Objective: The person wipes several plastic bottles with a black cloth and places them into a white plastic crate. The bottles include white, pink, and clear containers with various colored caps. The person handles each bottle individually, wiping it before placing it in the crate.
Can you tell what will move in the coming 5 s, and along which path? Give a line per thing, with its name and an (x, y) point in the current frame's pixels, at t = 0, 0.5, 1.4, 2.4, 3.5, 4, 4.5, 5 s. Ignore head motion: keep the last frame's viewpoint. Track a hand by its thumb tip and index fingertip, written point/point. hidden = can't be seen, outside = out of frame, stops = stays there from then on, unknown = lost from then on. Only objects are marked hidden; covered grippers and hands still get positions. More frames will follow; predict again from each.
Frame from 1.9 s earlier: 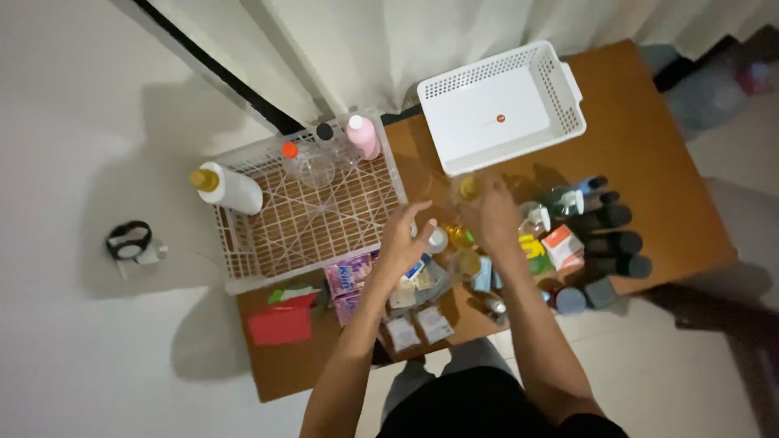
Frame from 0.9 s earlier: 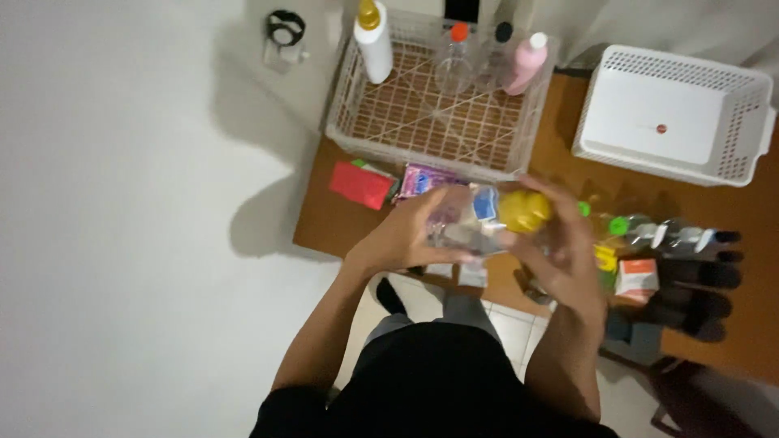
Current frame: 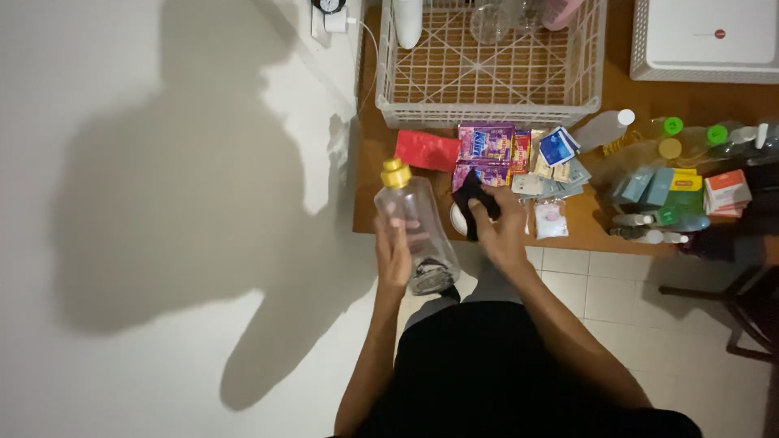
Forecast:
wide clear bottle with gold cap: (416, 229) (473, 216) (475, 193) (461, 200) (522, 253) (519, 239) (508, 249) (508, 236)
black cloth: (473, 200) (501, 181) (523, 202) (545, 180) (535, 142) (550, 154) (534, 159) (520, 148)
left hand: (395, 220)/(395, 203) (470, 220)/(457, 192) (461, 196)/(465, 171) (423, 213)/(432, 182) (484, 211)/(522, 218) (520, 218)/(498, 184) (529, 237)/(502, 200) (476, 210)/(508, 200)
right hand: (472, 206)/(478, 194) (519, 184)/(519, 152) (522, 228)/(536, 185) (575, 190)/(553, 174) (536, 159)/(517, 132) (534, 153)/(535, 138) (519, 164)/(524, 166) (555, 138)/(510, 152)

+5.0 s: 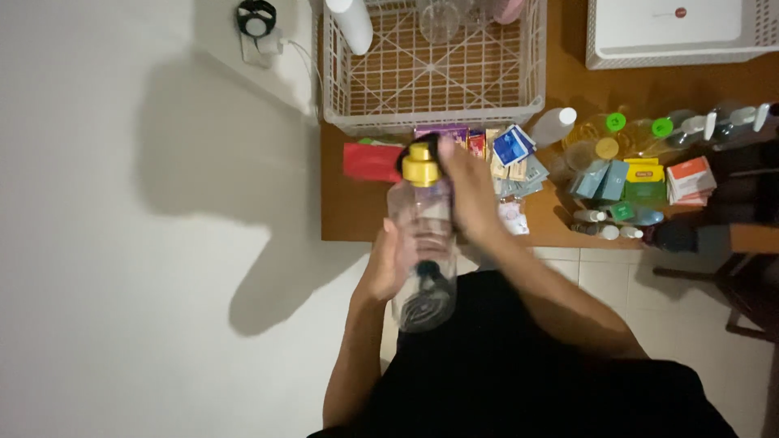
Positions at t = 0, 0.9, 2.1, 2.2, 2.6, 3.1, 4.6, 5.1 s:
wide clear bottle with gold cap: (424, 241) (379, 211) (357, 223) (366, 229) (345, 230) (361, 230) (389, 22) (389, 15)
black cloth: (426, 152) (412, 204) (365, 206) (379, 208) (407, 253) (431, 203) (442, 211) (442, 211)
left hand: (381, 219)/(430, 202) (370, 215)/(371, 184) (319, 229)/(350, 188) (315, 239)/(342, 188) (337, 254)/(307, 214) (357, 246)/(314, 211) outside/(367, 9) outside
right hand: (446, 144)/(419, 156) (420, 181)/(401, 199) (356, 232)/(372, 181) (382, 200)/(379, 205) (406, 229)/(388, 231) (410, 219)/(426, 194) (382, 16)/(395, 2) (389, 31)/outside

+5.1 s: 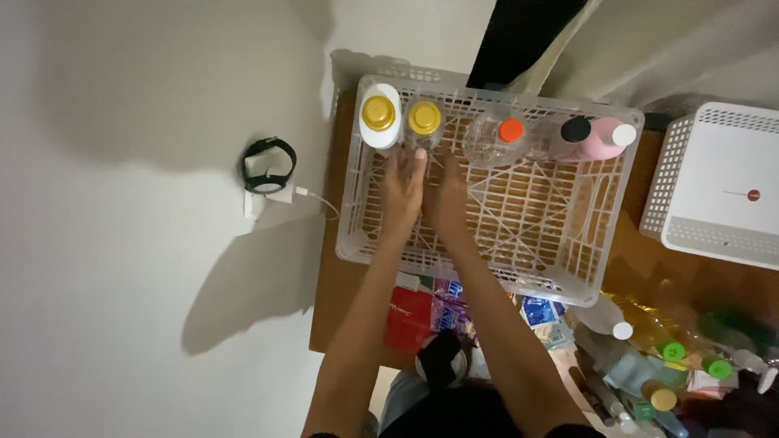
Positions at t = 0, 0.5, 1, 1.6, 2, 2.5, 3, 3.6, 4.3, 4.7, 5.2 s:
clear bottle with orange cap: (497, 139) (491, 135) (475, 132) (482, 129) stops
clear bottle with black cap: (556, 139) (556, 139) (556, 139) (556, 139) (556, 139) (544, 125) (536, 133) stops
pink bottle with white cap: (600, 140) (600, 140) (600, 140) (600, 140) (600, 140) (600, 140) (600, 140) (609, 139) (589, 136) (580, 140) (573, 132)
left hand: (422, 155)/(404, 141) (485, 162)/(461, 126) (489, 166)/(458, 126) (505, 172)/(485, 141) (554, 177)/(529, 145) (562, 167)/(534, 117) (556, 180)/(523, 144) (552, 198)/(563, 159) (564, 206)/(571, 148) (569, 208)/(570, 146) (542, 211)/(557, 167)
right hand: (424, 177)/(444, 146) (489, 171)/(524, 146) (479, 176)/(503, 140) (498, 188)/(511, 144) (546, 172)/(580, 152) (534, 166)/(565, 142) (534, 164)/(566, 136) (608, 149)/(674, 143) (606, 134)/(647, 137) (605, 134)/(635, 127) (613, 154)/(659, 140)

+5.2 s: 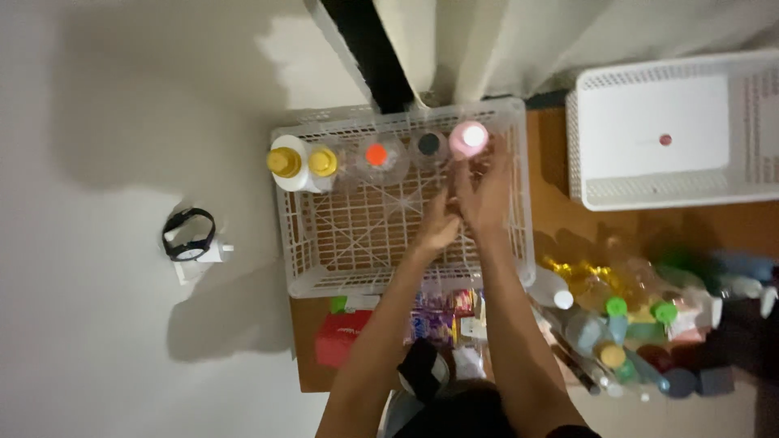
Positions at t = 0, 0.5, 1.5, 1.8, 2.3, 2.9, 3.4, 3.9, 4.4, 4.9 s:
black cloth: (421, 369) (421, 369) (421, 369) (421, 369) (413, 359) outside (404, 431) outside outside outside
slim clear bottle with yellow cap: (596, 342) (596, 342) (610, 410) outside outside outside outside outside outside outside
left hand: (453, 218)/(450, 177) (466, 298)/(470, 275) outside/(575, 417) outside outside outside outside outside outside outside
right hand: (459, 159)/(495, 134) (491, 328)/(497, 312) outside/(644, 429) outside (397, 416)/(398, 384) outside outside outside outside outside

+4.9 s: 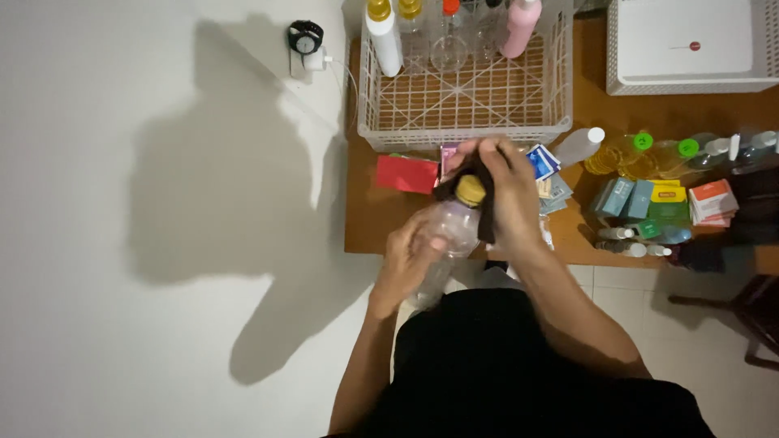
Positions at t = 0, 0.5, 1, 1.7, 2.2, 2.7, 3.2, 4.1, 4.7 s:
black cloth: (480, 197) (431, 209) (411, 239) (450, 211) (449, 181) (442, 197) (458, 181) (392, 232) (428, 224)
slim clear bottle with yellow cap: (447, 241) (425, 225) (380, 194) (393, 192) (434, 237) (428, 231) (427, 232) (353, 206) (376, 215)
left hand: (439, 230)/(445, 213) (404, 218)/(420, 202) (369, 202)/(399, 181) (370, 201)/(376, 173) (406, 215)/(434, 210) (432, 230)/(422, 207) (442, 230)/(424, 223) (343, 222)/(386, 180) (339, 227)/(374, 201)
right hand: (483, 143)/(468, 149) (427, 198)/(442, 160) (403, 240)/(415, 188) (463, 210)/(462, 175) (429, 167)/(434, 160) (451, 153)/(426, 156) (427, 176)/(437, 180) (381, 246)/(394, 189) (431, 223)/(434, 186)

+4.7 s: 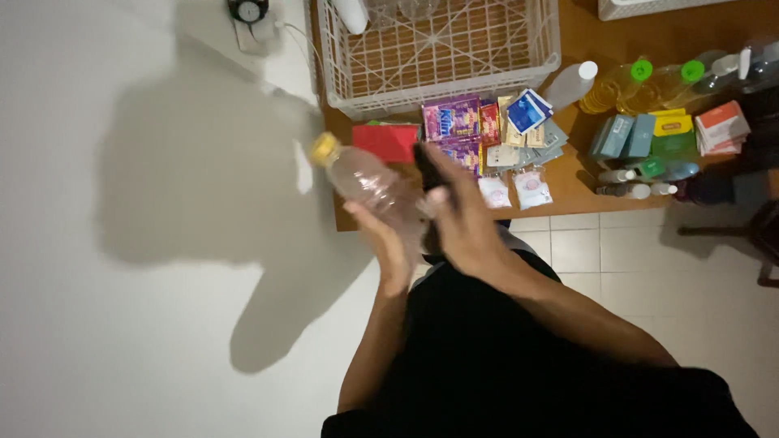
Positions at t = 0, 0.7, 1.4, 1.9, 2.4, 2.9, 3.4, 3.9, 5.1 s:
black cloth: (431, 195) (462, 181) (461, 144) stops
slim clear bottle with yellow cap: (375, 192) (364, 212) (407, 96) (388, 15) (368, 25) (367, 20) outside stops
frosted bottle with white cap: (570, 85) (570, 85) (570, 85) (570, 85) (570, 85) (570, 85) (570, 85) (570, 85) (554, 102)
left hand: (338, 210)/(371, 177) (338, 221)/(353, 189) (435, 108)/(391, 72) (402, 20)/(357, 6) (386, 26)/(344, 13) (386, 24)/(346, 16) (407, 23)/(374, 1) (538, 111)/(536, 84) (585, 117)/(541, 53)
right hand: (434, 194)/(433, 153) (456, 182)/(469, 165) (427, 134)/(433, 72) (387, 35)/outside (365, 50)/(374, 21) (364, 42)/(376, 15) (407, 30)/outside (552, 92)/(560, 78) (601, 65)/(607, 32)

